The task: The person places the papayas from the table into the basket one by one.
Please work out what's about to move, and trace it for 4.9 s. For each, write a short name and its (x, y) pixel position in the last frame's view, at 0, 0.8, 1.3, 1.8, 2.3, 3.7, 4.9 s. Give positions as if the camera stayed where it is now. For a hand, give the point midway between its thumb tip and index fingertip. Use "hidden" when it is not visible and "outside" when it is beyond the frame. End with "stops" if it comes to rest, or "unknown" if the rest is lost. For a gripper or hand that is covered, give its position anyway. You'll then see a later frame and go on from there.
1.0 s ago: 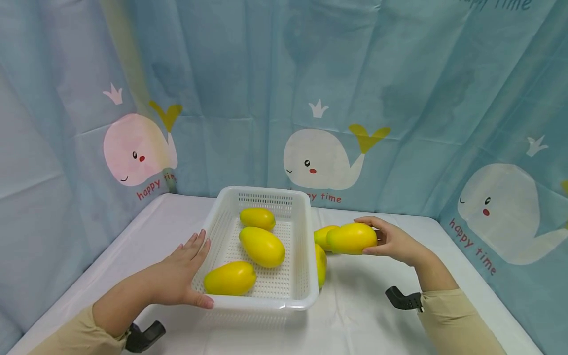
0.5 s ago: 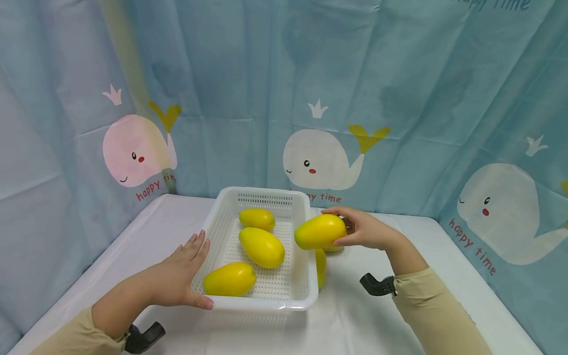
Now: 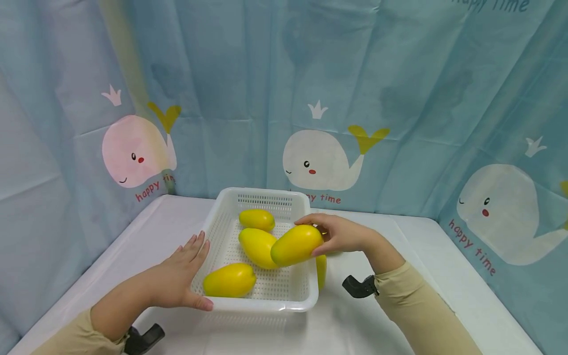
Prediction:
yellow papaya: (296, 246) (272, 286) stops
yellow papaya: (323, 242) (323, 242) (323, 242) (323, 242) (323, 242) (330, 243) (335, 238)
right hand: (297, 242) (286, 252) (290, 251) (296, 247) (317, 229) (328, 242) (331, 237)

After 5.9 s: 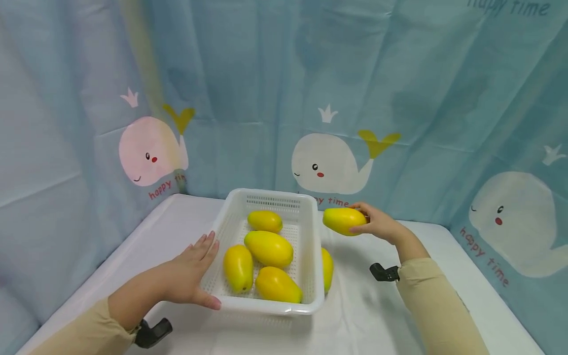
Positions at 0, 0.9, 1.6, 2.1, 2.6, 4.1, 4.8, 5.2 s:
yellow papaya: (344, 221) (328, 207) (308, 207) (292, 230) stops
yellow papaya: (327, 269) (327, 269) (327, 269) (327, 269) (327, 269) (330, 276) (335, 283) (338, 278)
right hand: (343, 220) (327, 207) (306, 206) (301, 209) (309, 211) (322, 259) (326, 280) (333, 276)

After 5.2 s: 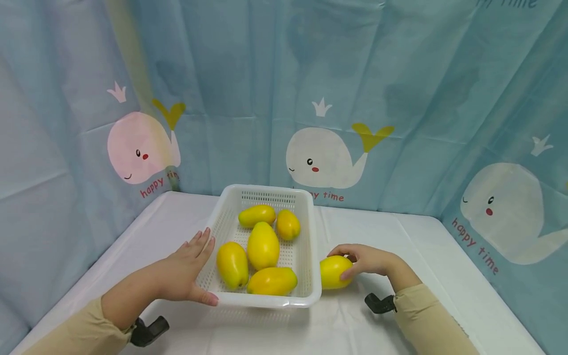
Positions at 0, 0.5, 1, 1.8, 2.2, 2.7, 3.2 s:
yellow papaya: (335, 272) (346, 247) (349, 222) (298, 200) (273, 210) (241, 229) (241, 229)
right hand: (330, 270) (346, 246) (348, 220) (296, 200) (270, 208) (259, 209) unknown

